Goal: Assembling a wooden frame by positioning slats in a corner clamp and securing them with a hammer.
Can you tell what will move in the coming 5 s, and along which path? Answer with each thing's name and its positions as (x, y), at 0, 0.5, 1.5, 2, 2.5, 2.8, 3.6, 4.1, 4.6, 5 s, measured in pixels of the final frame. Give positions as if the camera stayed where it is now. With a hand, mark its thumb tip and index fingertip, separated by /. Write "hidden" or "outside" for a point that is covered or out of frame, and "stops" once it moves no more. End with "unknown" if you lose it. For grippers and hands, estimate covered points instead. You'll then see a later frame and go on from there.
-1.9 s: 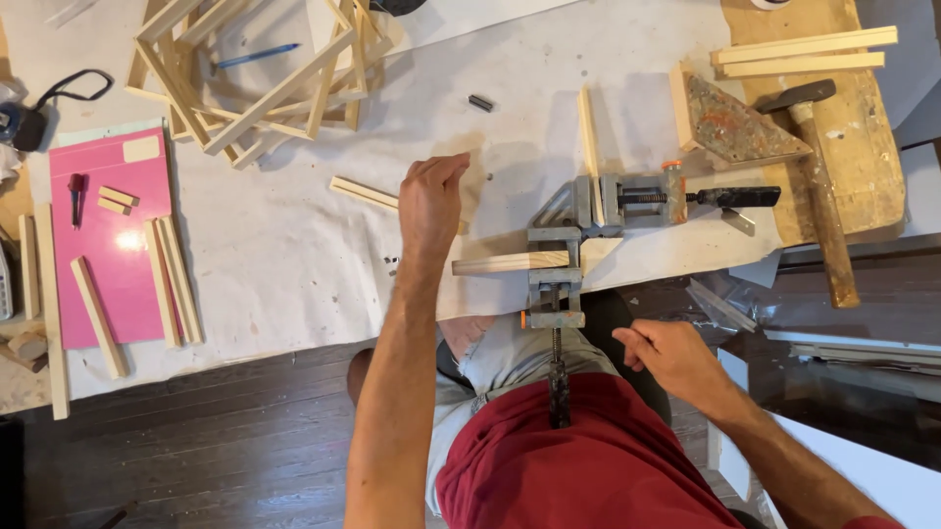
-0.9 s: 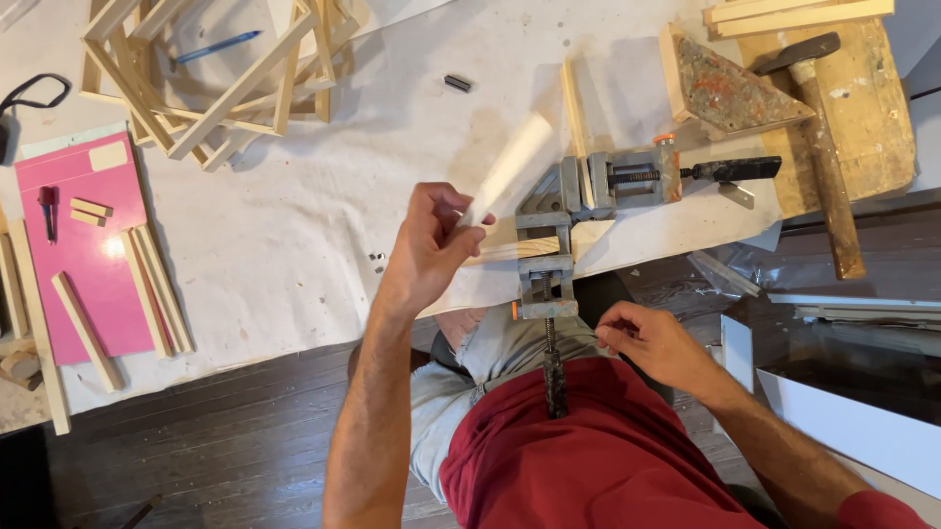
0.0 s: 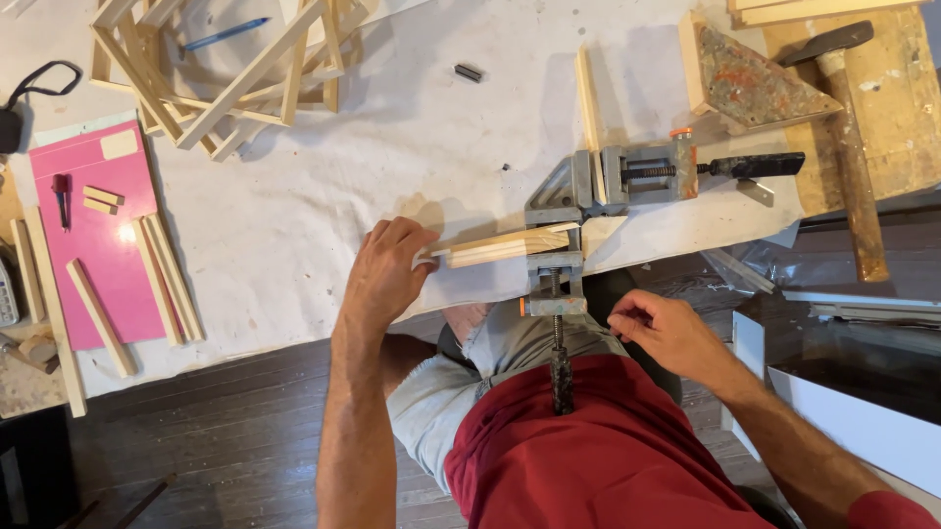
grey metal corner clamp: (584, 201) (584, 201) (584, 201) (584, 201) (584, 201) (584, 201) (589, 208) (599, 194) stops
thin mitred wooden slat: (497, 240) (509, 232) (504, 235) (508, 232) (448, 234) (448, 234) (448, 234) (543, 292) (561, 291) (561, 283)
thin mitred wooden slat: (590, 121) (590, 121) (590, 121) (590, 121) (581, 127) (583, 128) (598, 122) (544, 134) (554, 135) (557, 134)
short thick pine spacer strip: (507, 248) (549, 237) (573, 241) (573, 241) (573, 241) (573, 241) (573, 241) (604, 240) stops
paint-stained triangular block: (747, 82) (747, 82) (583, 141) (528, 206) (558, 174) (562, 174) (565, 169) (560, 180) stops
left hand: (431, 268)/(436, 240) (488, 246)/(501, 208) (452, 242)/(476, 234) (461, 255)/(456, 228) (549, 226)/(538, 141) (559, 225)/(546, 149) (572, 214)/(534, 137) (597, 232)/(533, 188) stops
right hand: (613, 319)/(614, 323) (610, 327)/(613, 328) (607, 180)/(578, 121) (559, 227)/(510, 170) (573, 79)/(582, 57) (570, 102)/(573, 52) (612, 97)/(621, 78) (640, 349)/(666, 311) (677, 321)/(653, 339) (669, 316)/(643, 341)

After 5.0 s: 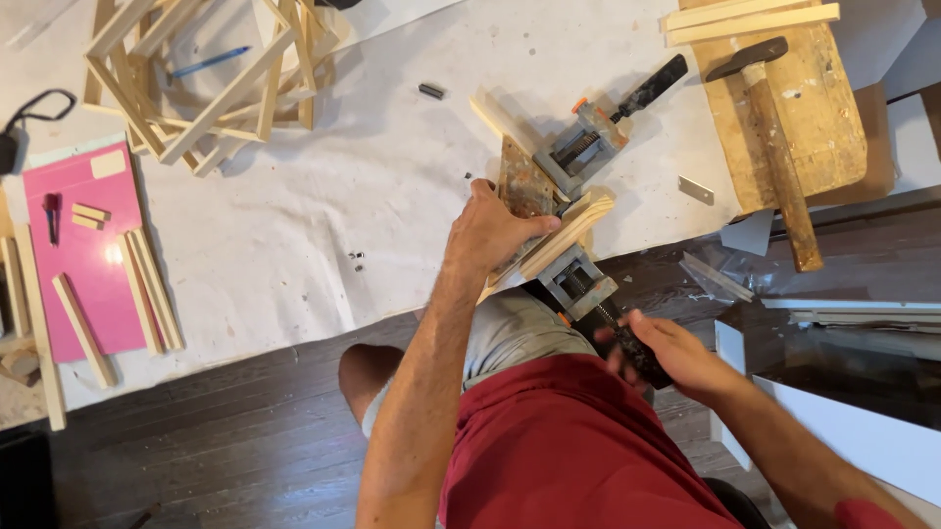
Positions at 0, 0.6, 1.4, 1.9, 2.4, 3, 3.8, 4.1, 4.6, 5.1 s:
grey metal corner clamp: (566, 197) (569, 195) (552, 197) (549, 205) (546, 200) (542, 208) (539, 218) (540, 219) (539, 212) (534, 203)
thin mitred wooden slat: (515, 270) (512, 268) (459, 255) (484, 256) stops
thin mitred wooden slat: (515, 138) (518, 137) (532, 127) (523, 134) (521, 127) (514, 143) (512, 162) (514, 166) (514, 163) (514, 157)
short thick pine spacer strip: (568, 238) (568, 236) (530, 247) (519, 277) stops
paint-stained triangular block: (523, 188) (532, 185) (520, 186) (508, 224) (499, 237) stops
left hand: (559, 226)/(494, 193) (563, 225)/(499, 194) (537, 243)/(498, 191) (523, 190)/(494, 157) (528, 83)/(526, 78) (523, 116)/(507, 110) (522, 132)/(501, 124) (522, 134)/(503, 127) (518, 127)/(504, 124) (526, 212)/(507, 187)
right hand: (633, 310)/(612, 337) (591, 351)/(614, 350) (542, 344)/(562, 332) (664, 176)/(655, 149) (664, 176)/(660, 144) (659, 179)/(654, 146) (646, 170)/(653, 176) (636, 170)/(657, 184) (630, 196)/(631, 159) (639, 178)/(657, 166)

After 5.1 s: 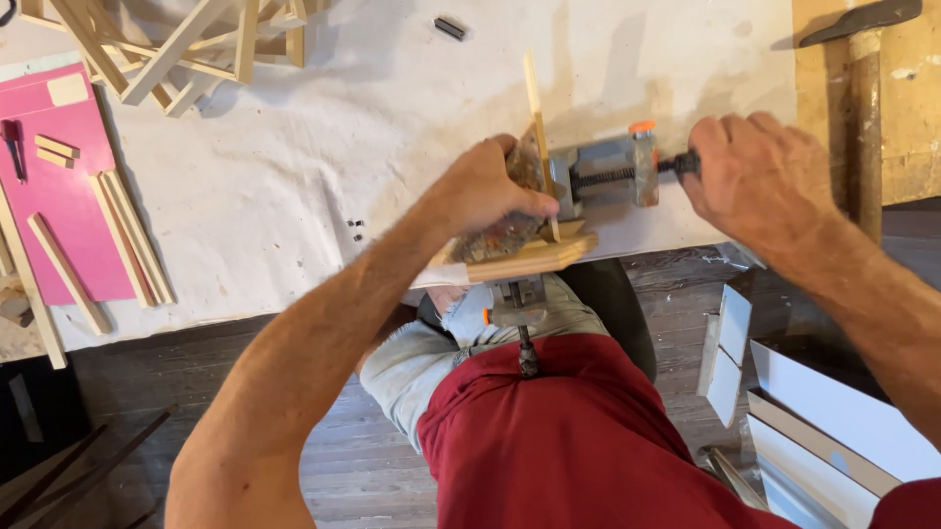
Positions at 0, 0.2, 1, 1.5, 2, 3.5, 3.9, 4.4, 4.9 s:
grey metal corner clamp: (563, 191) (573, 201) (581, 161) (597, 171) (601, 167) (595, 167) (590, 167) (578, 173) (585, 170)
thin mitred wooden slat: (493, 257) (493, 257) (493, 257) (531, 255) (522, 266) (535, 248) (529, 245) (512, 243) (519, 243)
thin mitred wooden slat: (543, 144) (543, 144) (544, 121) stops
short thick pine spacer strip: (529, 262) (529, 262) (584, 226) (575, 241) stops
paint-stained triangular block: (515, 220) (525, 230) (542, 197) (547, 182) stops
left hand: (554, 210)/(534, 170) (566, 222)/(539, 177) (543, 165)/(519, 156) (482, 284)/(498, 286) (490, 288)/(501, 303) (488, 281)/(493, 276) (485, 281)/(489, 279) (475, 284)/(481, 289) (481, 282)/(485, 287)
right hand: (690, 168)/(715, 155) (687, 190)/(713, 167) (689, 146)/(703, 125) (657, 326)/(633, 360) (635, 333)/(660, 328) (598, 300)/(627, 256) (655, 313)/(644, 351) (635, 331)/(632, 342) (622, 336)/(633, 331)

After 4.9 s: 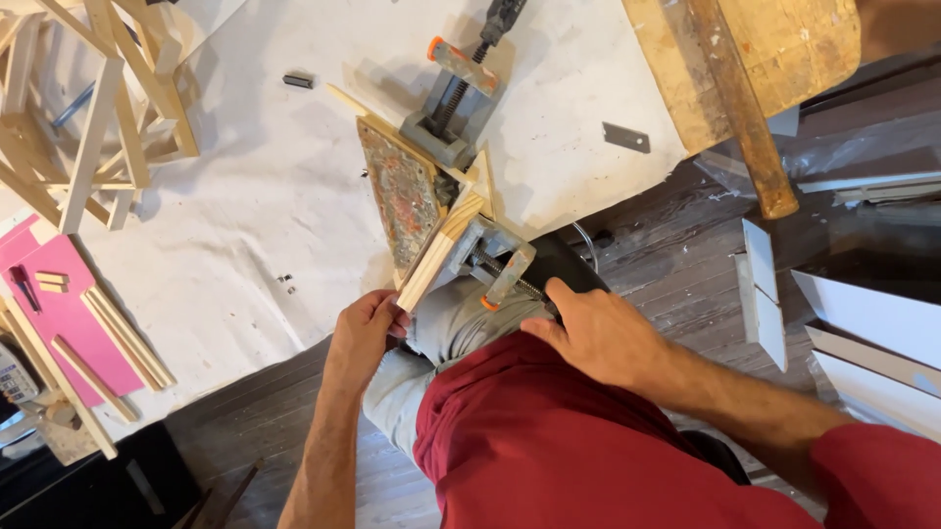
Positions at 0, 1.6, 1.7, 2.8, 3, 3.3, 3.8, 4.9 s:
grey metal corner clamp: (453, 168) (460, 155) (467, 154) (438, 226) (515, 294) (500, 274) (428, 183) (409, 175)
thin mitred wooden slat: (422, 253) (402, 230) (400, 219) (239, 256) (404, 287) (391, 262) (362, 237) (345, 241)
thin mitred wooden slat: (397, 132) (420, 98) (437, 95) (547, 198) (569, 219) (547, 190) (384, 121) (400, 98)
short thick pine spacer strip: (440, 251) (421, 230) (417, 222) (293, 274) (437, 314) (429, 288) (390, 237) (360, 250)
paint-stained triangular block: (403, 191) (404, 164) (409, 156) (325, 214) (502, 294) (483, 269) (369, 186) (353, 185)
left hand: (397, 300)/(409, 302) (366, 327)/(386, 334) (412, 344)/(427, 341) (395, 430)/(385, 411) (424, 422)/(429, 397) (422, 384)/(422, 384) (456, 328)/(453, 327) (346, 160)/(352, 168)
right hand: (529, 322)/(554, 311) (565, 77)/(560, 37) (568, 83)/(557, 38) (622, 194)/(630, 189) (614, 326)/(648, 320) (594, 305)/(618, 295) (500, 84)/(513, 48) (535, 154)/(545, 211)

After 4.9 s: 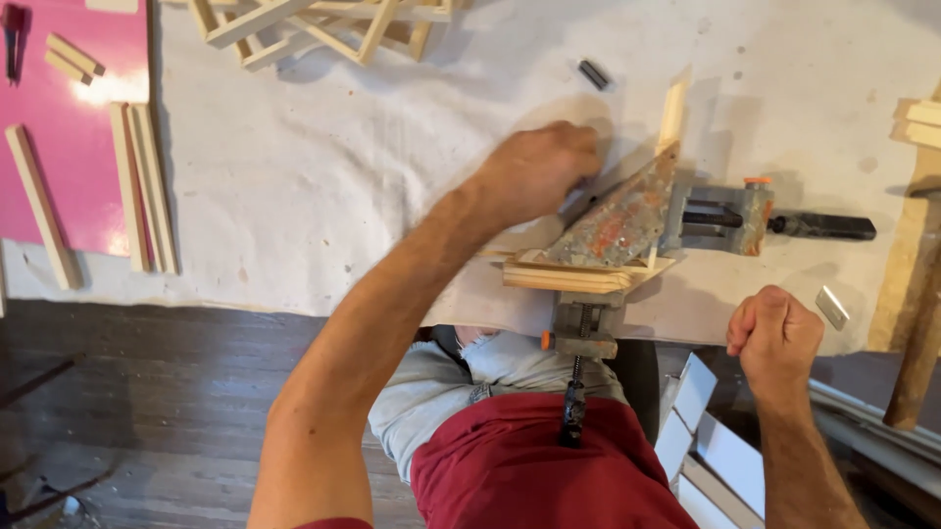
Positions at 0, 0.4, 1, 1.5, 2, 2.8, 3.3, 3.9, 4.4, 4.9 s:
grey metal corner clamp: (659, 238) (659, 238) (659, 238) (667, 289) (645, 258) (643, 258) (632, 237) (644, 248) stops
thin mitred wooden slat: (559, 264) (559, 264) (559, 264) (563, 279) (551, 266) (527, 248) stops
thin mitred wooden slat: (666, 154) (666, 154) (666, 154) (702, 201) (667, 175) (648, 192) (636, 173) (663, 173) stops
short thick pine spacer strip: (566, 279) (566, 279) (566, 279) (573, 296) (556, 281) (563, 296) (553, 284) (546, 270) stops
paint-stained triangular block: (620, 223) (620, 223) (620, 223) (638, 256) (608, 230) (600, 236) (587, 218) (616, 213) stops
tiny metal V-nail: (590, 198) (590, 198) (590, 198) (590, 198) (559, 234) (612, 429) (613, 437) (619, 419) (623, 404) hidden
left hand: (579, 176)/(578, 186) (583, 177)/(582, 184) (538, 163)/(545, 167) (571, 191)/(582, 174) (551, 235)/(557, 241) (606, 441)/(616, 433) (593, 428)/(604, 443) (607, 409)/(610, 419) (621, 408)/(623, 412) (579, 386)/(582, 389)
right hand: (775, 286)/(746, 334) (769, 287)/(738, 334) (768, 221)/(783, 204) (778, 290)/(781, 292) (711, 294)/(757, 249) (609, 429)/(610, 429) (715, 234)/(760, 181) (630, 385)/(632, 376) (619, 388)/(619, 390) (644, 357)/(647, 365)

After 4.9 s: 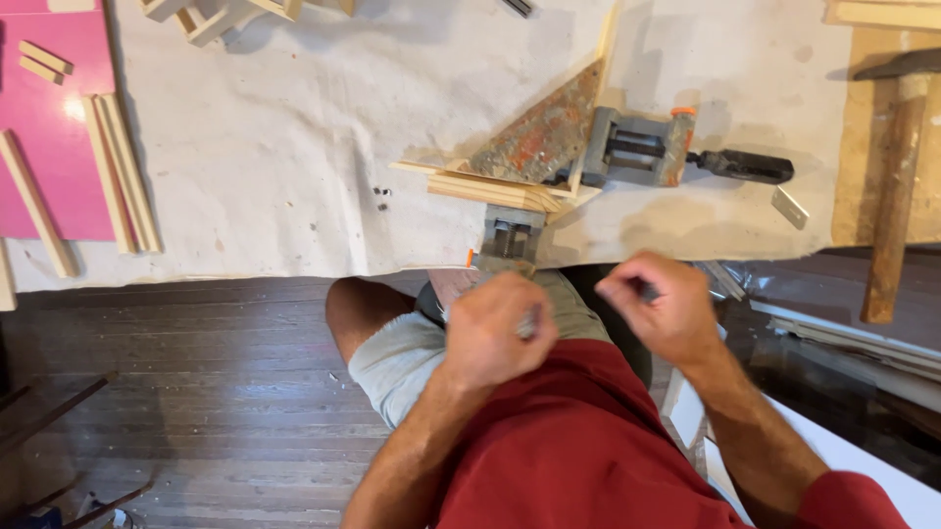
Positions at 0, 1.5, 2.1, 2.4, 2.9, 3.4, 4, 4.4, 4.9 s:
wooden-handled hammer: (895, 184) (895, 184) (895, 184) (895, 184) (895, 184) (895, 184) (920, 288) (672, 272) (639, 268)
left hand: (535, 306)/(537, 306) (362, 211)/(358, 210) (563, 193)/(564, 200) (569, 193)/(571, 197) (568, 191)/(570, 196) (561, 195)/(568, 209) (562, 196)/(568, 205) stops
right hand: (603, 277)/(610, 286) (656, 238)/(680, 270) (651, 230)/(677, 267) (651, 228)/(675, 266) (650, 230)/(673, 266) (848, 259)/(922, 236) (874, 285)/(884, 255) (673, 345)/(693, 276) (652, 336)/(661, 273)

